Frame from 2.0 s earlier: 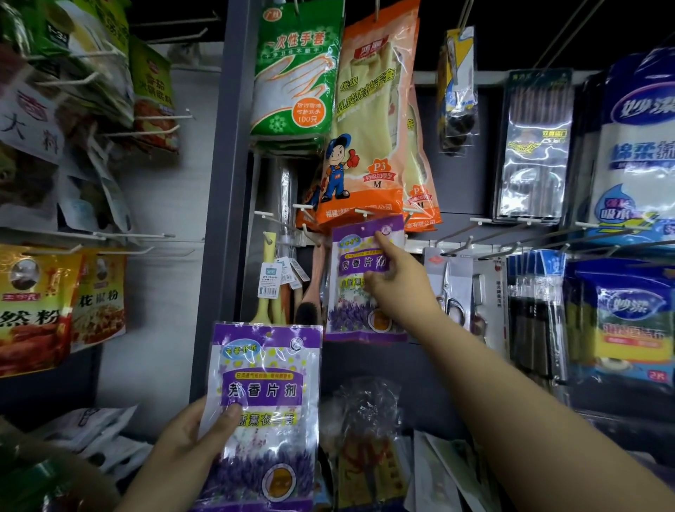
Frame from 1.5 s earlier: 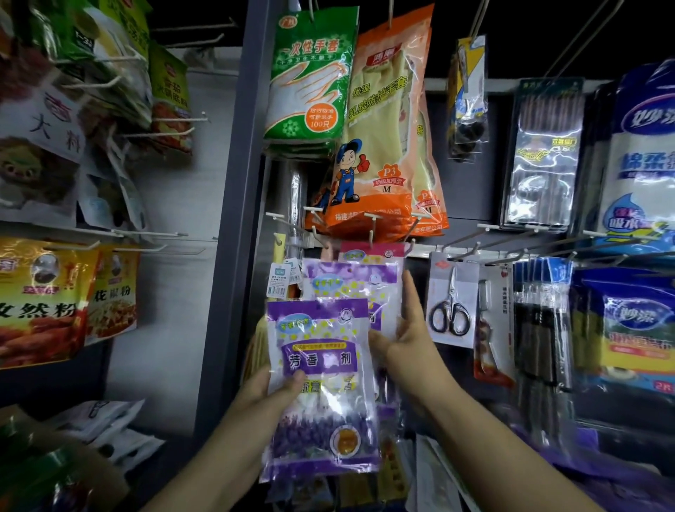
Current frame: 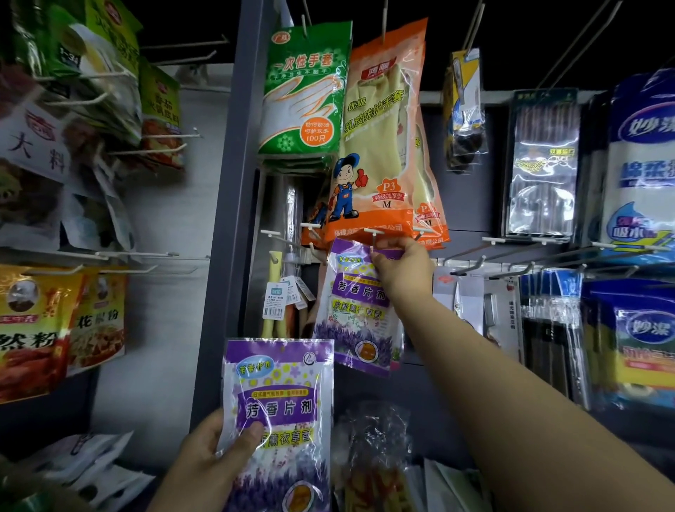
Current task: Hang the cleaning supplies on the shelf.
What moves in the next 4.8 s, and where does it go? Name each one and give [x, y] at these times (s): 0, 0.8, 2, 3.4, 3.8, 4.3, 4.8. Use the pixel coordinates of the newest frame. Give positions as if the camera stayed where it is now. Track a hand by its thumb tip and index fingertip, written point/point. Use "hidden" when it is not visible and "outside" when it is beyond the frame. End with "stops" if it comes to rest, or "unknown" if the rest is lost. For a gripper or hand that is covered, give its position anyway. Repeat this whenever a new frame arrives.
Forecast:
purple lavender freshener packet: [277, 428] [299, 437] [360, 301] [367, 302] [354, 309] [360, 307] [360, 306]
left hand: [277, 448]/[274, 407] [288, 430]/[295, 426] [255, 409]/[262, 409] [257, 426]/[265, 427] [251, 435]/[263, 437] [243, 464]/[253, 467] outside
right hand: [376, 247]/[379, 243] [388, 352]/[414, 316] [371, 262]/[381, 266] [383, 241]/[391, 262] [376, 263]/[386, 277] [391, 303]/[406, 287] [354, 374]/[339, 327]

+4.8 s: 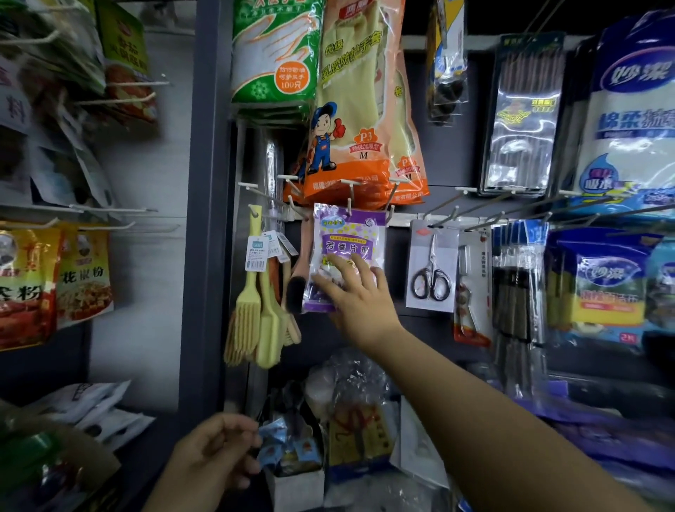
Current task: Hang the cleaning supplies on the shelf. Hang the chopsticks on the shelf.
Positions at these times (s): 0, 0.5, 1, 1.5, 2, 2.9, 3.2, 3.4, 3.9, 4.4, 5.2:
left hand: [248, 436]/[256, 437] [223, 463]/[233, 465] outside outside unknown
right hand: [334, 319]/[320, 277] [321, 328]/[322, 286] outside unknown

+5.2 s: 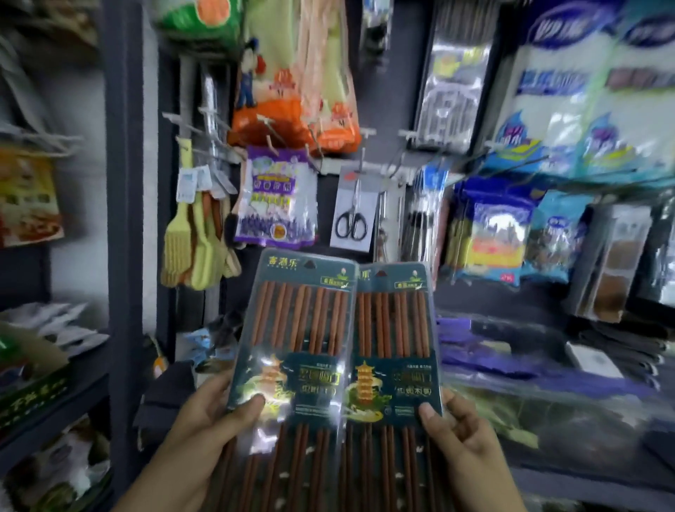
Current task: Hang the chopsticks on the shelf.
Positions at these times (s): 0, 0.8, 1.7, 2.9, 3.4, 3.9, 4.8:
green pack of brown chopsticks: hidden [347, 128] [368, 60] [378, 75] [396, 85] [474, 62] [496, 17]
green pack of brown chopsticks: [395, 385] [521, 94] [491, 12] [451, 88] [475, 65] stops
right hand: [397, 418]/[408, 396] [557, 59]/[541, 72] outside/[520, 5] [468, 78]/[476, 89] [472, 55]/[464, 73] [508, 59]/[494, 72] [528, 4]/[509, 29]

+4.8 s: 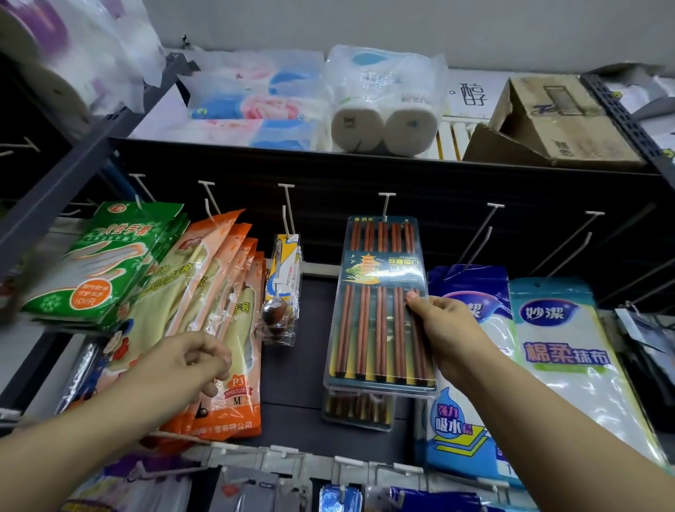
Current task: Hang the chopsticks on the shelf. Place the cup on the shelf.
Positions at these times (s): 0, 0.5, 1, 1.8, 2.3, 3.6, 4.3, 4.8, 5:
green pack of brown chopsticks: [382, 301] [379, 334] [369, 340] [367, 351] hidden hidden hidden hidden hidden
left hand: [221, 365]/[228, 366] [218, 375]/[227, 376] [201, 415]/[200, 405] [212, 444]/[225, 446] unknown
right hand: [406, 293]/[398, 311] [395, 325]/[398, 329] [391, 350]/[405, 354] [410, 378]/[418, 351] unknown

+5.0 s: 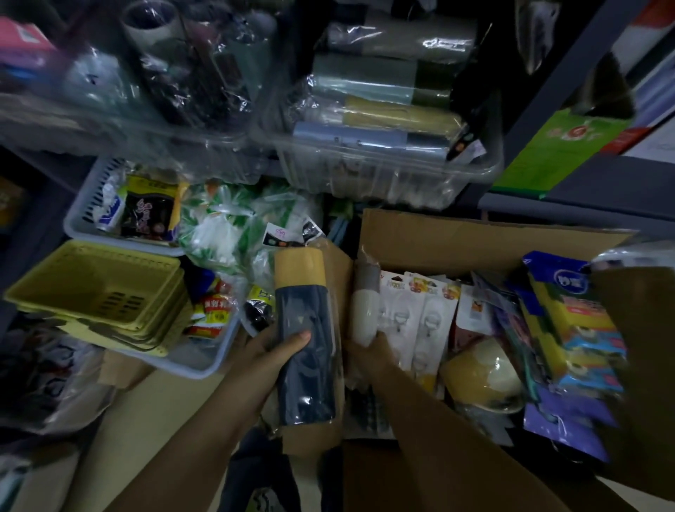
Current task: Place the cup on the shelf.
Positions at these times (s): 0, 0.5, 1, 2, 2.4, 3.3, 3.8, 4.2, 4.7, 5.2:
navy travel cup with yellow cap: [304, 336] [284, 293] [253, 194] [263, 184] [268, 185] [360, 97] [372, 116] [384, 122] stops
white and grey travel cup: [365, 304] [460, 272] [376, 90] [365, 85] [358, 85] [378, 79] [390, 75] stops
left hand: [320, 335]/[312, 319] [288, 280]/[288, 279] [254, 154]/[265, 174] [253, 153]/[266, 173] [261, 157]/[274, 173] [285, 150]/[292, 154] [279, 218]/[285, 221] [388, 314]/[392, 317] [429, 377]/[430, 380] [459, 365]/[428, 359]
right hand: [342, 340]/[365, 334] [449, 317]/[470, 276] [398, 146]/[412, 66] [400, 101]/[412, 64] [408, 88]/[398, 59] [404, 137]/[410, 63] [412, 138]/[432, 74] [513, 374]/[526, 351] [503, 391]/[510, 363] [472, 411]/[471, 397]

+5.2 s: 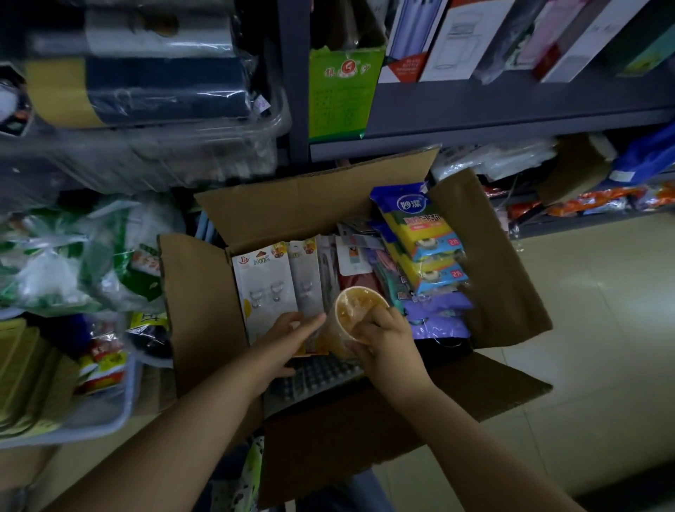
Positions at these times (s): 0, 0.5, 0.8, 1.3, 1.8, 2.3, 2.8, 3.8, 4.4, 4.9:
yellow cup in plastic wrap: [356, 317] [340, 337] [328, 345] [319, 356] [349, 353] [344, 352] [337, 351] [51, 292] outside outside
dark cup in plastic wrap: hidden hidden hidden hidden [429, 354] [427, 358] [431, 355] [115, 215] outside outside
left hand: [325, 309]/[310, 314] [328, 345]/[320, 328] [318, 327]/[323, 333] [306, 322]/[322, 340] [352, 329]/[337, 327] [339, 334]/[336, 331] [331, 336]/[326, 331] outside outside outside
right hand: [352, 342]/[349, 331] [331, 370]/[320, 357] [320, 378]/[308, 362] [325, 364]/[317, 354] [437, 360]/[433, 352] [448, 354]/[443, 346] [460, 366]/[459, 360] [115, 263]/[153, 241] [21, 265]/[19, 246] outside

